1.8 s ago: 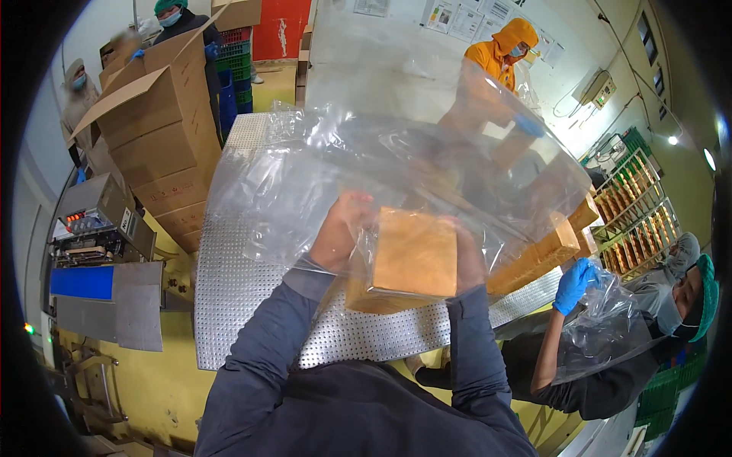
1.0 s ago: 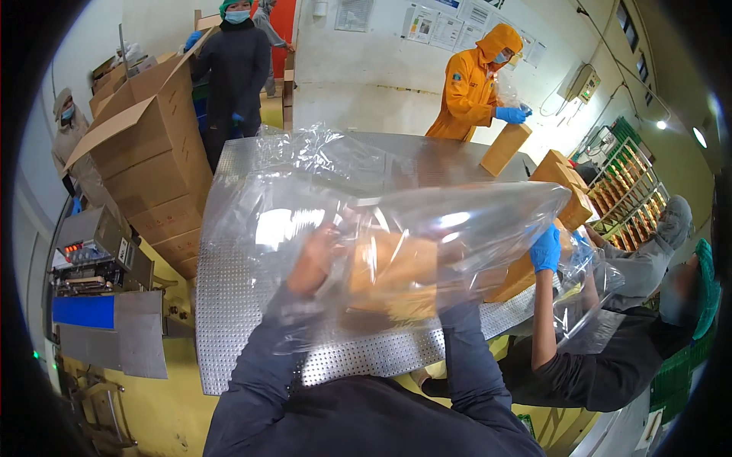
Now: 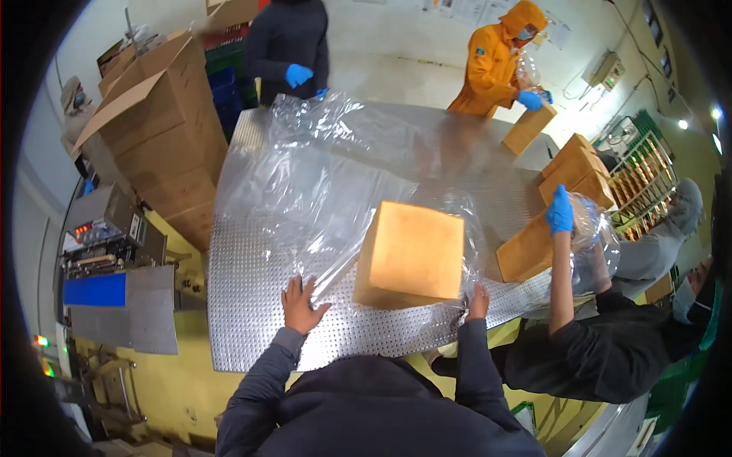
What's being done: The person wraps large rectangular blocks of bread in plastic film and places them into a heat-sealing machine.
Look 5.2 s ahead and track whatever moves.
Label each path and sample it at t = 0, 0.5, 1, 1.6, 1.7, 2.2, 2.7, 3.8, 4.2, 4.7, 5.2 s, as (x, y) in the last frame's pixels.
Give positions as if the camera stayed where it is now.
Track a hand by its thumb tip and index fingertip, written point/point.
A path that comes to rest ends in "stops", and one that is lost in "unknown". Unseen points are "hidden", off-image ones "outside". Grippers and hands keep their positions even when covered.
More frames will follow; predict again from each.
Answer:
rectangular bread loaf: (409, 256) (408, 241) (461, 221) (486, 225) (486, 225) (486, 225) (467, 231) (451, 245) stops
clear plastic bag: (463, 246) (519, 222) stops
clear plastic bag: (337, 217) (337, 217) (325, 234) (354, 232) (360, 232) (373, 228) (291, 211) (329, 209) (286, 275) (273, 297) (273, 296)
left hand: (328, 303)/(314, 279) (338, 297)/(335, 281) (283, 303)/(290, 300) (308, 315)/(307, 289) (300, 302)/(302, 275) (363, 301)/(351, 272) (229, 152)/(248, 150) (304, 281)/(315, 232) (310, 364)/(315, 338) (343, 318)/(333, 302) (334, 295)/(333, 297)
right hand: (477, 287)/(473, 287) (381, 293)/(367, 281) (425, 271)/(422, 252) (387, 276)/(386, 275) (393, 275)/(389, 273) (368, 275)/(369, 272) (471, 198)/(483, 176) (427, 156)/(391, 166) (355, 295)/(350, 296) (347, 300)/(345, 298) (337, 322)/(349, 299)

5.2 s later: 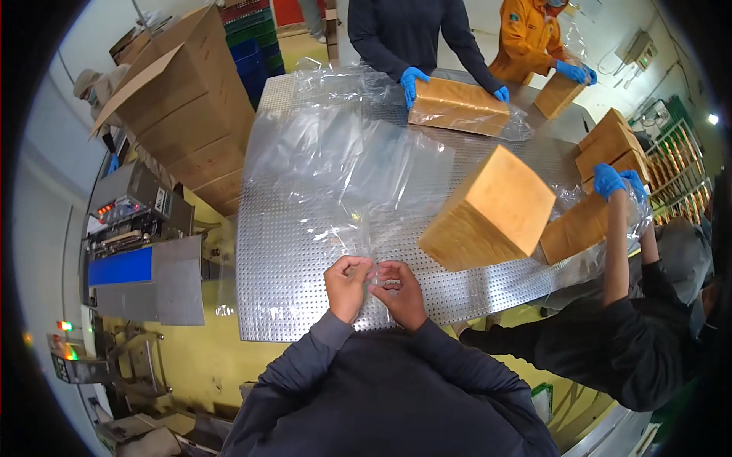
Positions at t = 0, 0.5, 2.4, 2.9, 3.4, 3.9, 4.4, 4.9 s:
clear plastic bag: (303, 263) (316, 269) (397, 285) (379, 299) (389, 297) (392, 282) (405, 271) (440, 191)
left hand: (368, 261)/(367, 263) (306, 237)/(290, 251) (398, 257)/(388, 227) (404, 303)/(399, 288) (409, 274)/(406, 259) (397, 215)/(394, 213) (429, 220)/(425, 215) (497, 158)/(493, 153)
right hand: (371, 289)/(384, 265) (405, 254)/(401, 255) (501, 288)/(501, 275) (527, 321)/(512, 324) (504, 311)/(495, 319) (480, 307)/(487, 313) (523, 278)/(518, 280) (554, 202)/(549, 202)

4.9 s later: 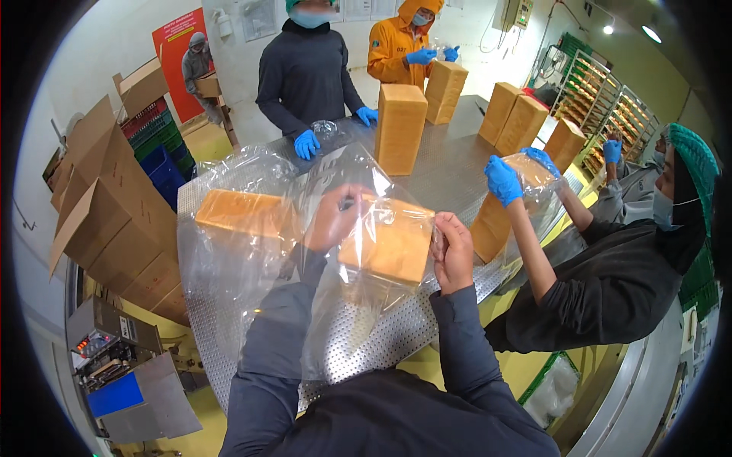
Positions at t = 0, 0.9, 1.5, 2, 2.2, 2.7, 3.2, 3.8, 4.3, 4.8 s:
clear plastic bag: (326, 257) (349, 255) (314, 249) (347, 312) (355, 337) (342, 343) (308, 291) (321, 293) (328, 271) (333, 257)
left hand: (367, 205)/(363, 201) (377, 220)/(375, 209) (291, 179)/(299, 172) (355, 272)/(354, 247) (386, 296)/(389, 287) (365, 271)/(359, 266) (329, 232)/(337, 223) (345, 216)/(341, 218) (359, 194)/(355, 197) (370, 192)/(365, 193)
right hand: (439, 217)/(435, 220) (439, 195)/(438, 197) (440, 335)/(422, 302) (481, 215)/(457, 217) (480, 235)/(476, 244) (448, 218)/(448, 227) (440, 222)/(439, 219) (438, 227)/(437, 230) (429, 199)/(428, 196) (437, 191)/(438, 190)

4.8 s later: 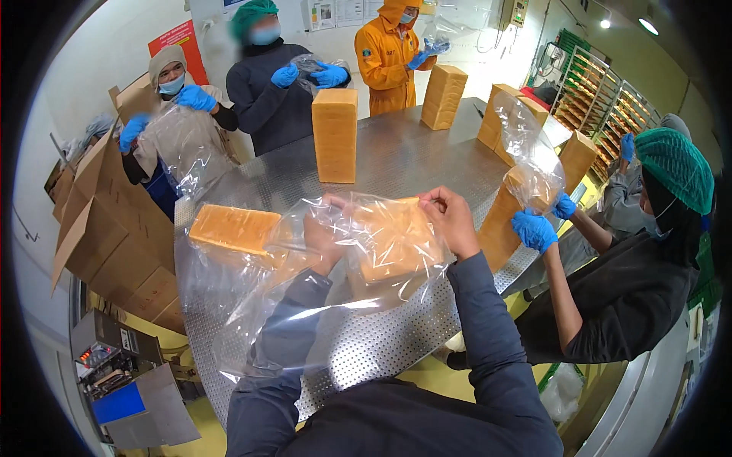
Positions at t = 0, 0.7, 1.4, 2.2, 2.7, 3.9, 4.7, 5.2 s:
clear plastic bag: (320, 274) (317, 272) (244, 364) (396, 303) (443, 300) stops
clear plastic bag: hidden hidden hidden hidden (268, 314) (368, 328) (305, 376) (267, 365)
left hand: (351, 209)/(346, 210) (339, 214)/(341, 206) (275, 362)/(303, 333) (314, 366)/(297, 348) (277, 347)/(276, 344) (218, 304)/(251, 280) (221, 384)/(217, 383) (351, 358)/(347, 353)
right hand: (423, 205)/(424, 204) (417, 195)/(420, 197) (300, 374)/(270, 357) (459, 234)/(462, 227) (334, 374)/(332, 370) (503, 370)/(510, 354) (427, 343)/(425, 343) (337, 345)/(347, 347)

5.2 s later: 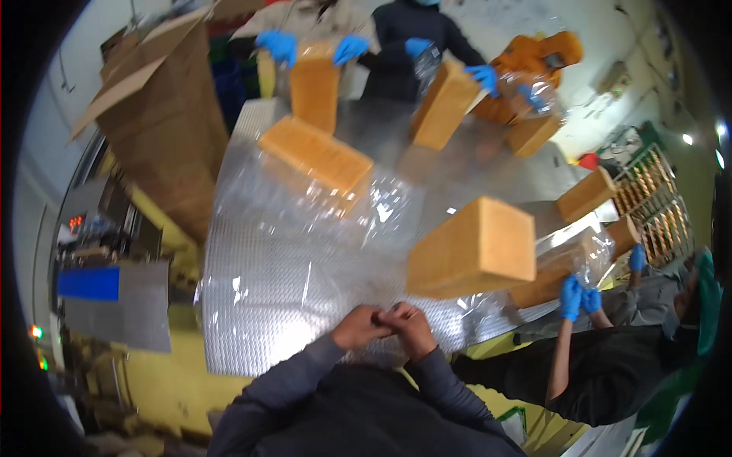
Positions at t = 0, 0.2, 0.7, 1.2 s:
clear plastic bag: (297, 308) (306, 297) (360, 292) (372, 370)
left hand: (391, 332)/(386, 326) (362, 298)/(360, 301) (361, 268)/(352, 255) (428, 389)/(459, 355)
right hand: (384, 315)/(395, 321) (406, 297)/(412, 305) (412, 339)/(435, 307) (415, 405)/(414, 389)

